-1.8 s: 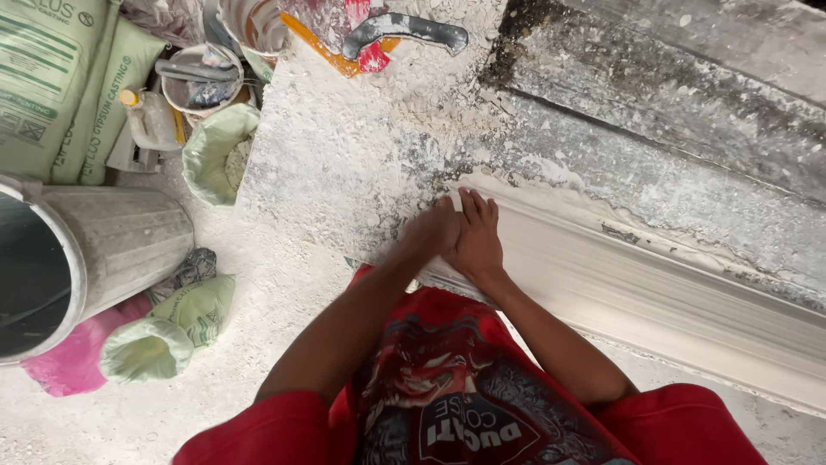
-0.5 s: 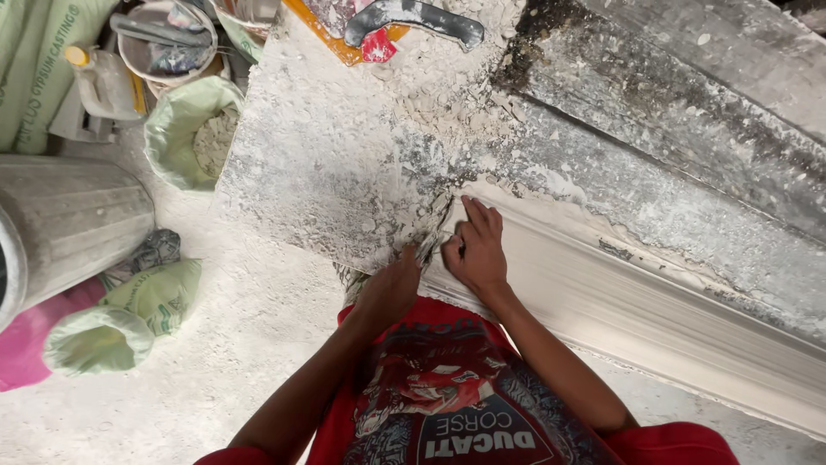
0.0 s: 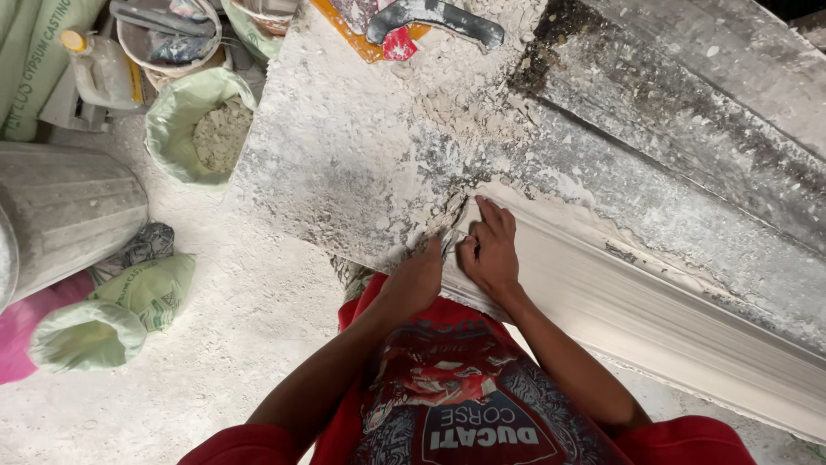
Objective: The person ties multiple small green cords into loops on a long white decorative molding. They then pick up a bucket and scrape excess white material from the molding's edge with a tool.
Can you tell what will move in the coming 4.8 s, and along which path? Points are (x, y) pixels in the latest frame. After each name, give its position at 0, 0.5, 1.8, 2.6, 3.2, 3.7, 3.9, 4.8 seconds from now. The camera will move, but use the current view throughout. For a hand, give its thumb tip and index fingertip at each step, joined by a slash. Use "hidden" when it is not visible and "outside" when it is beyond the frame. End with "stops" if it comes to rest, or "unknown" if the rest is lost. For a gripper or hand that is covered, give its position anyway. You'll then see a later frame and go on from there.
small metal scraper: (448, 240) (455, 233) (448, 215) (473, 225) (494, 233) (469, 212) (514, 231) (450, 219)
left hand: (431, 260)/(434, 231) (441, 256)/(440, 242) (435, 234)/(440, 220) (443, 219)/(437, 200) (460, 242)/(463, 216) (450, 216)/(447, 208) (478, 223)/(475, 215) (417, 221)/(429, 208)
right hand: (470, 238)/(476, 240) (475, 234)/(482, 234) (462, 244)/(469, 246) (455, 232)/(461, 231) (500, 252)/(497, 228) (489, 227)/(478, 205) (513, 239)/(503, 217) (540, 306)/(587, 307)

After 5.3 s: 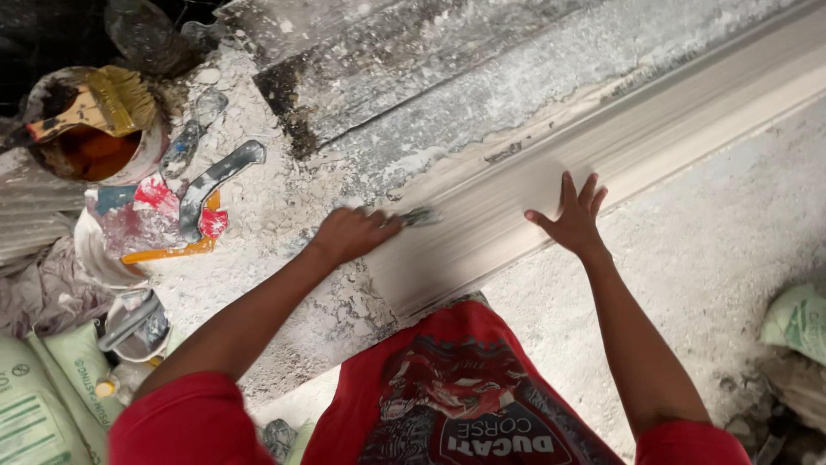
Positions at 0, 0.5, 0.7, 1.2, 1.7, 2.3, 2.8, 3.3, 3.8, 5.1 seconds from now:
small metal scraper: (413, 217) (424, 210) (506, 165) (481, 171) (557, 119) (714, 46) (699, 39) (670, 62) (722, 36) (789, 9)
left hand: (372, 231)/(394, 218) (394, 217)/(412, 207) (479, 174)/(482, 169) (450, 172)/(467, 164) (538, 124)/(543, 109) (688, 55)/(691, 46) (670, 38)/(679, 31) (653, 74)/(657, 55) (700, 48)/(701, 31) (766, 13)/(775, 5)
right hand: (522, 216)/(568, 172) (513, 221)/(559, 179) (510, 221)/(553, 177) (551, 203)/(610, 157) (632, 162)/(667, 127) (711, 110)/(728, 88) (769, 86)/(786, 64) (822, 42)/outside outside outside

